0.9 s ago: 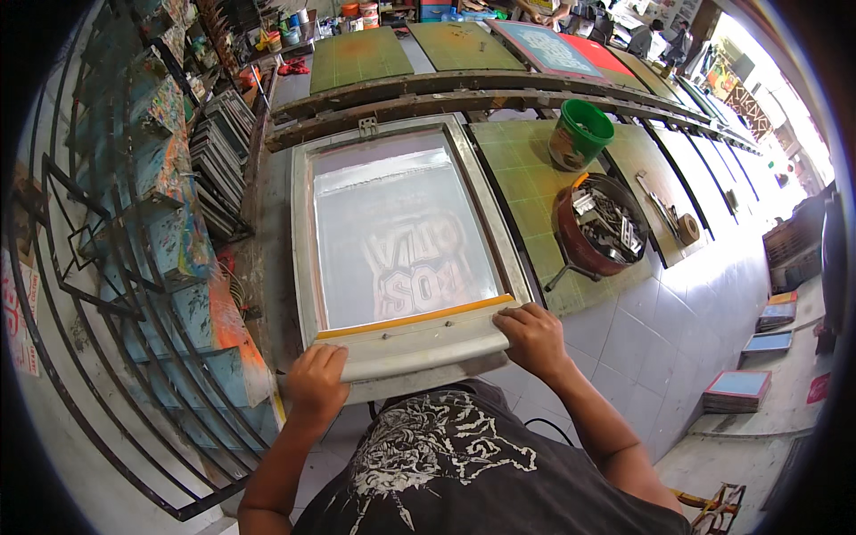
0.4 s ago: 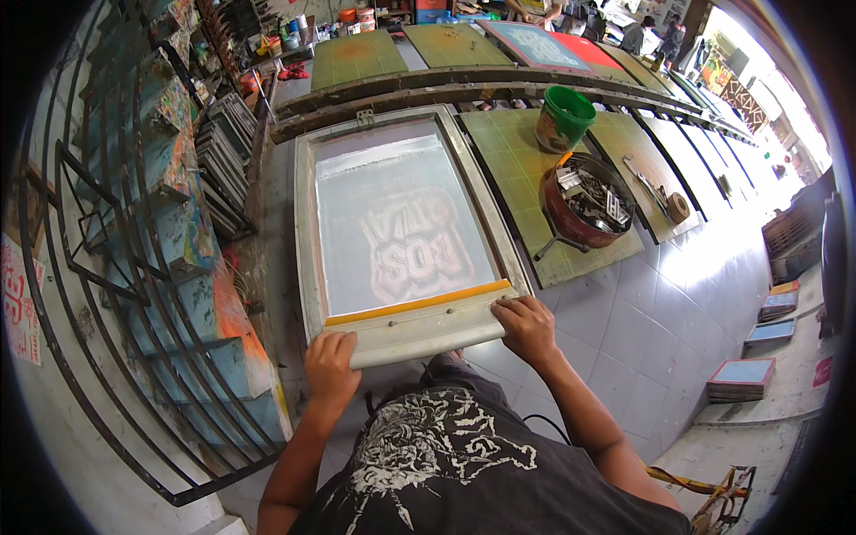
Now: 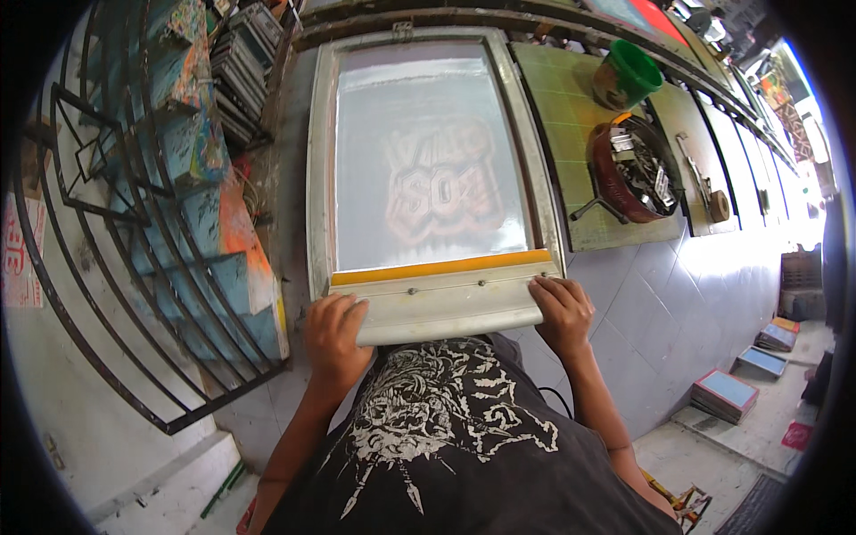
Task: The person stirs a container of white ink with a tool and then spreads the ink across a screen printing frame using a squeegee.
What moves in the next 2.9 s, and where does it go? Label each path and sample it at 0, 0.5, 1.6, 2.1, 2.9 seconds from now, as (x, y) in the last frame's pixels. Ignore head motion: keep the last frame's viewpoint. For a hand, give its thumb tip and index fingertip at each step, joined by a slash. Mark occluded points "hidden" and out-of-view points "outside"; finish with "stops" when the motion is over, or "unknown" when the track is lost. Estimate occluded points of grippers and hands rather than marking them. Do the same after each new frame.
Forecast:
aluminum squeegee with yellow blade: (444, 298) (446, 322) (436, 296) (436, 287) (436, 273)
left hand: (364, 331)/(363, 305) (367, 356)/(368, 335) (354, 329)/(354, 309) (365, 314)/(365, 297) (367, 308)/(365, 291)
right hand: (540, 297)/(533, 284) (539, 316)/(534, 305) (543, 294)/(536, 283) (527, 283)/(520, 273) (511, 282)/(507, 269)

